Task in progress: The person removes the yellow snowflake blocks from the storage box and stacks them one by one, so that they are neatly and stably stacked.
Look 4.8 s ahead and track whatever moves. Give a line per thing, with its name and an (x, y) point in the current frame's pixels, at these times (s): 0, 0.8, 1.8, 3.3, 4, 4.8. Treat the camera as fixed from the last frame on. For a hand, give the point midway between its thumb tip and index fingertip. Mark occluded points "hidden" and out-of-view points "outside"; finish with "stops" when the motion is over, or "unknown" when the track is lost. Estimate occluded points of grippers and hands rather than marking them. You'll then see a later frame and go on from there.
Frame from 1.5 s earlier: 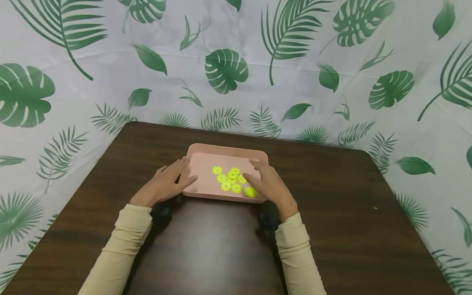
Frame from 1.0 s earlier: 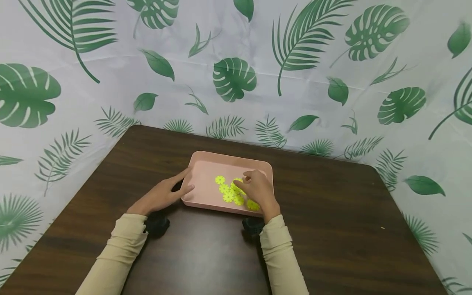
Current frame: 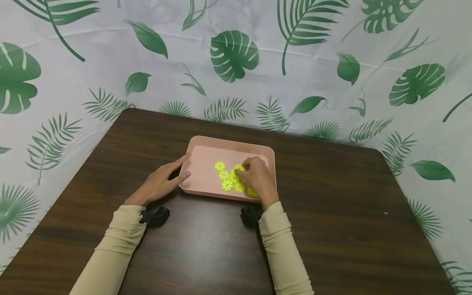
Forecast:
yellow snowflake block: (239, 169) (239, 168) (239, 168) (305, 186) stops
right hand: (240, 170) (241, 172) (239, 170) (309, 179) (239, 166) (237, 175)

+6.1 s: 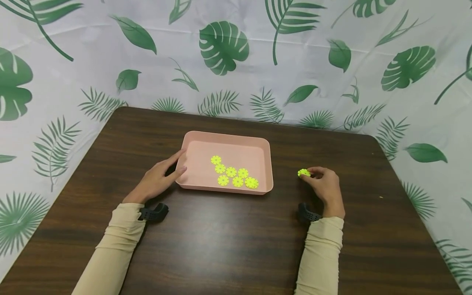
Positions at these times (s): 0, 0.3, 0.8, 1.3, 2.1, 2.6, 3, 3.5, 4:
yellow snowflake block: (220, 169) (220, 169) (220, 169) (220, 169) (220, 169) (220, 167) (219, 166) (222, 160) (297, 155)
right hand: (307, 173) (306, 173) (305, 173) (310, 160) (220, 167) (220, 169) (219, 167) (224, 164) (298, 156)

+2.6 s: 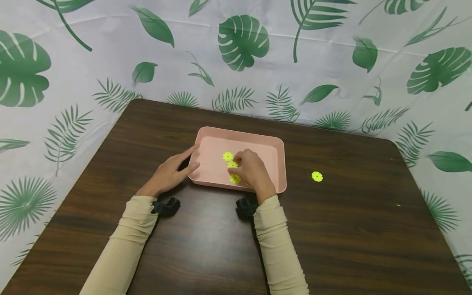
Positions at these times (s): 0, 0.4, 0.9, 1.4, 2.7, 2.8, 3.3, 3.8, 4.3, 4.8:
yellow snowflake block: (232, 165) (231, 163) (235, 158) (313, 157) (318, 175) stops
right hand: (233, 167) (231, 165) (237, 161) (314, 158) (320, 176) (320, 176) (312, 160) (231, 148) (228, 157) (226, 158)

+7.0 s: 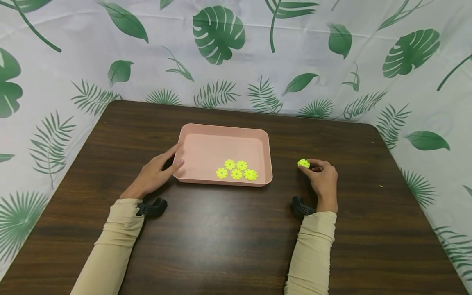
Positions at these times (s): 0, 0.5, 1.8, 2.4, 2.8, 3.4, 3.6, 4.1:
yellow snowflake block: (229, 165) (229, 165) (229, 164) (227, 162) (247, 148) (310, 160) (307, 161) (304, 162)
right hand: (306, 164) (294, 149) (230, 165) (228, 163) (248, 150) (311, 159) (310, 161) (307, 163)

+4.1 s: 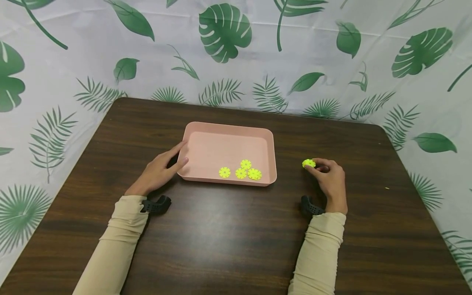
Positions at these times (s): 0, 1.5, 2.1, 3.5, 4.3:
yellow snowflake block: (224, 172) (224, 172) (224, 168) (313, 162) (310, 162)
right hand: (312, 163) (224, 173) (223, 171) (314, 160) (311, 161)

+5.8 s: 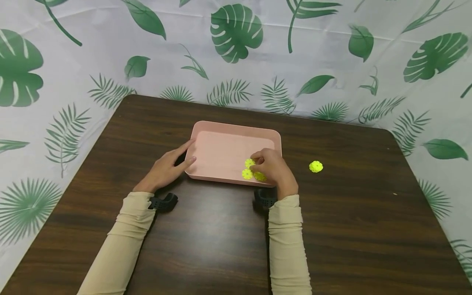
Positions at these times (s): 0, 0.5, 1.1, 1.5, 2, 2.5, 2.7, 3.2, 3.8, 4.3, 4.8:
yellow snowflake block: (249, 164) (246, 162) (243, 159) (256, 148) (314, 155) (319, 164) stops
right hand: (253, 164) (247, 162) (244, 159) (258, 151) (314, 156) (322, 165) (321, 164) (320, 166) (314, 157) (259, 151) (252, 169)

